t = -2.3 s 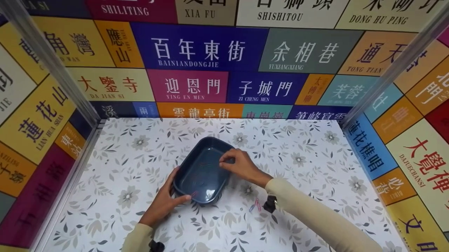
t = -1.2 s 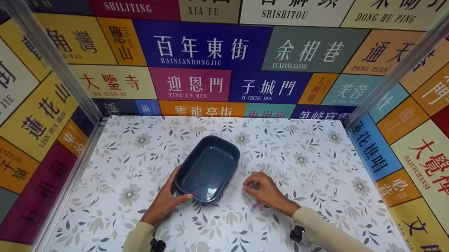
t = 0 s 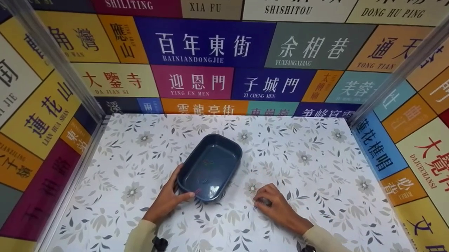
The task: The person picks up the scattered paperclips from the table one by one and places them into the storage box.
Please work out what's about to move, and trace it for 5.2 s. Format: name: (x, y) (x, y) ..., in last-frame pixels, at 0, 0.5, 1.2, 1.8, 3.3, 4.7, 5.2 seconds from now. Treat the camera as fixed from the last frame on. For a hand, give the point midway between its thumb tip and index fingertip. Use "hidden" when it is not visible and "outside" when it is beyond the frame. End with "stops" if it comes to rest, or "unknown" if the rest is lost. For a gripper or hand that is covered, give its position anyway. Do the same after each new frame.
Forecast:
blue paperclip: (255, 206) (256, 206) (255, 206) (255, 206) (240, 189) (225, 172) (222, 168)
right hand: (258, 199) (259, 201) (260, 202) (259, 203) (246, 185) (231, 169) (229, 164)

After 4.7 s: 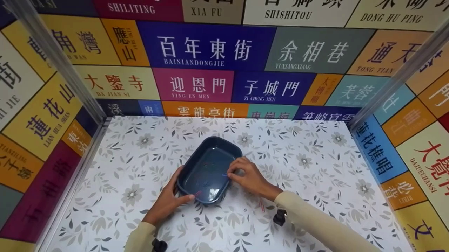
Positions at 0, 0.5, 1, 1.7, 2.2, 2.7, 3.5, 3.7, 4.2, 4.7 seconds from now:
blue paperclip: (225, 174) (222, 170) (219, 166) (215, 162) (213, 163) (213, 163) (213, 169) stops
right hand: (232, 171) (229, 166) (227, 161) (222, 158) (220, 159) (219, 159) (218, 159) (219, 158) (230, 159) (243, 165)

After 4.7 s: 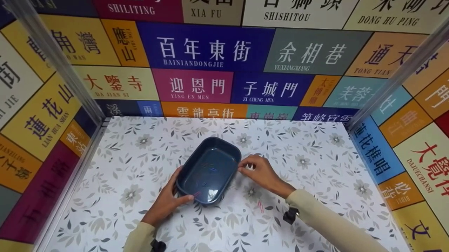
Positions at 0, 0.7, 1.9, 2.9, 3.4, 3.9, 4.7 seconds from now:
pink paperclip: (260, 204) (260, 204) (260, 204) (260, 203) (258, 202) (259, 194) (252, 190)
right hand: (242, 165) (254, 177) (263, 193) (264, 197) (263, 199) (264, 191) (258, 187)

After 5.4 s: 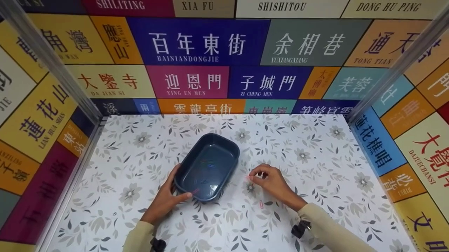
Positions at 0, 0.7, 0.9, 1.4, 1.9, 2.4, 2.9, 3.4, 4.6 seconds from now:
pink paperclip: (248, 177) (237, 172) (234, 172) (229, 170) (224, 169) (218, 167) (215, 167) (212, 167) (213, 172)
right hand: (254, 173) (244, 169) (242, 168) (235, 167) (232, 165) (226, 163) (222, 163) (219, 163) (227, 162)

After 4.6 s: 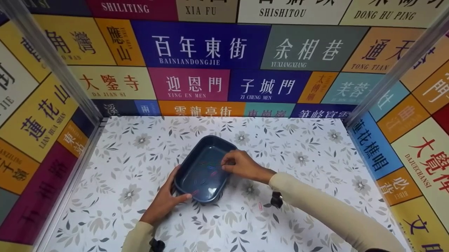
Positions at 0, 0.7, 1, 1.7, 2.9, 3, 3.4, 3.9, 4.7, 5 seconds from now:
right hand: (226, 164) (243, 170) (249, 170) (257, 179) (264, 188) (263, 188) (265, 188) (269, 192) (263, 200) (263, 201)

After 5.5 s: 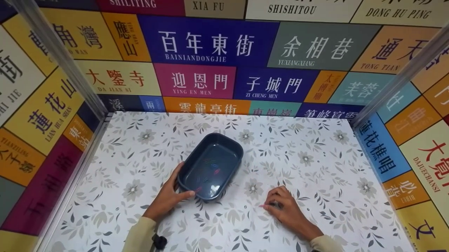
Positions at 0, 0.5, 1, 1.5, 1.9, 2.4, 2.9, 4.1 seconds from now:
pink paperclip: (262, 205) (265, 197) (260, 190) (254, 185) (249, 180) (244, 175) (236, 172) (225, 166)
right hand: (268, 203) (271, 195) (267, 188) (259, 181) (255, 177) (250, 172) (244, 168) (233, 163)

